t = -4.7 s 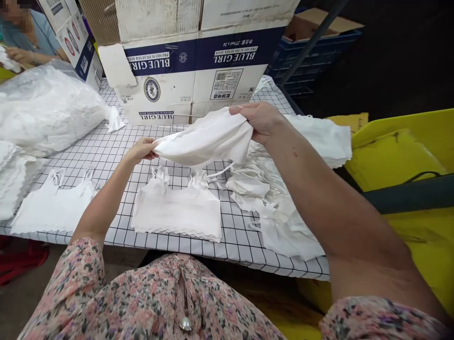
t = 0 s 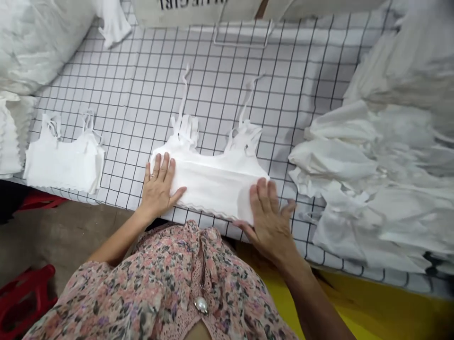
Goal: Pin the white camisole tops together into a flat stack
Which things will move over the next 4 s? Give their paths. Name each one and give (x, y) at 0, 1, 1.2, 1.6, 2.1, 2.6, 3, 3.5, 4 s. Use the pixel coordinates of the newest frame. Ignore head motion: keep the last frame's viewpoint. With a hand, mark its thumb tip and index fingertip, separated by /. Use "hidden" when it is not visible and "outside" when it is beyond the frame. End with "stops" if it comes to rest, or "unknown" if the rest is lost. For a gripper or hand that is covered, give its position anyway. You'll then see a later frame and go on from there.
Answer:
white camisole top: (211, 181) (204, 179) (205, 181) (201, 182) (199, 190) (198, 191) (198, 184) (209, 184) (204, 184)
left hand: (183, 188)/(174, 159) (190, 69)/(185, 82) (192, 71)/(189, 77) (188, 58)/(184, 56) (184, 89)/(178, 85) (174, 122)/(181, 130) (187, 133)/(186, 140) (193, 166)/(187, 160) (192, 169)/(189, 172)
right hand: (240, 215)/(258, 185) (181, 81)/(181, 90) (184, 78)/(184, 89) (208, 51)/(201, 54) (173, 72)/(177, 90) (179, 110)/(188, 118) (181, 138)/(182, 137) (201, 153)/(198, 151) (198, 168)/(199, 172)

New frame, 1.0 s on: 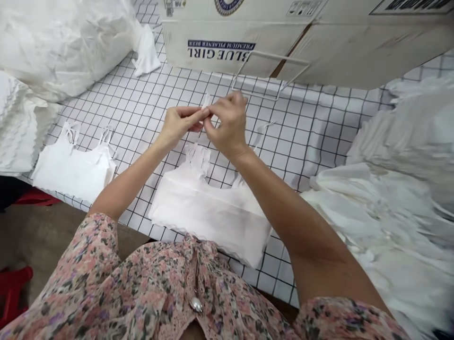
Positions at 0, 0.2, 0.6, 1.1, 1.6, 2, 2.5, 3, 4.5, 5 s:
white camisole top: (211, 210) (212, 213) (210, 215) (209, 225) (207, 224) (207, 218) (216, 216) (210, 214) stops
left hand: (213, 109)/(206, 119) (215, 112)/(211, 116) (216, 106)/(213, 103) (210, 132)/(205, 127) (193, 155)/(197, 162) (204, 167)/(200, 172) (201, 193)/(196, 187) (199, 196)/(196, 198) (202, 198)/(198, 204) (200, 200)/(198, 205)
right hand: (202, 116)/(200, 123) (206, 117)/(205, 125) (236, 105)/(227, 103) (204, 120)/(202, 130) (201, 147)/(206, 153) (196, 169)/(197, 168) (212, 184)/(209, 182) (207, 197)/(206, 201) (210, 210)/(202, 212) (206, 208)/(204, 211)

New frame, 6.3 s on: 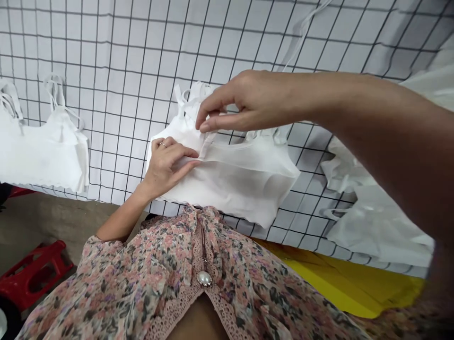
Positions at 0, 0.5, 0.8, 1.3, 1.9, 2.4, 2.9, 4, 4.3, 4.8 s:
white camisole top: (223, 178) (220, 176) (218, 173) (215, 175) (210, 169) (215, 176) (222, 177) (228, 186) (232, 192) (222, 185)
left hand: (200, 161)/(195, 158) (187, 156)/(176, 145) (176, 192)/(178, 164) (177, 175)/(186, 157) (247, 81)/(255, 79) (276, 150)/(269, 172) (278, 176)/(280, 183) (328, 97)/(308, 112) (289, 113)/(280, 119) (284, 186)/(266, 176)
right hand: (200, 134)/(203, 135) (196, 98)/(193, 91) (213, 201)/(228, 169) (271, 183)/(264, 164) outside (254, 182)/(238, 191) (260, 224)/(255, 235) (319, 215)/(266, 204) (326, 200)/(295, 188) (285, 182)/(292, 186)

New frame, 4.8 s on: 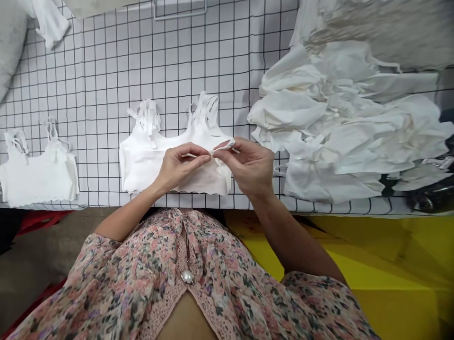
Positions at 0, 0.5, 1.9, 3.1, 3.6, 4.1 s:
left hand: (213, 156)/(207, 155) (196, 159)/(193, 156) (199, 164)/(196, 170) (201, 161)/(190, 168) (202, 165)/(191, 168) (196, 155)/(190, 148)
right hand: (211, 153)/(217, 154) (202, 148)/(208, 151) (203, 156)/(205, 163) (197, 154)/(203, 157) (196, 142)/(184, 133) (222, 94)/(220, 79)

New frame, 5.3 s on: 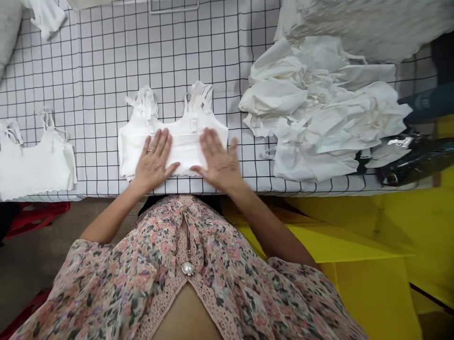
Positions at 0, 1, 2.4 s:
white camisole top: (176, 149) (177, 148) (9, 60)
left hand: (177, 165)/(172, 134) (129, 160)/(117, 156) outside
right hand: (193, 164)/(202, 135) (234, 166)/(234, 165) unknown

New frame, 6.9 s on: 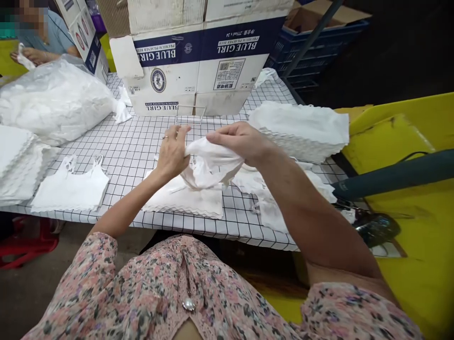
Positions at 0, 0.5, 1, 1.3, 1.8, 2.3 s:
white camisole top: (211, 162) (242, 140) (242, 140) (241, 140) (228, 147) (207, 151)
left hand: (187, 157)/(191, 135) (180, 153)/(188, 162) (221, 162)/(212, 147) (211, 172)/(199, 162) (185, 173)/(186, 175) (169, 103)/(209, 94)

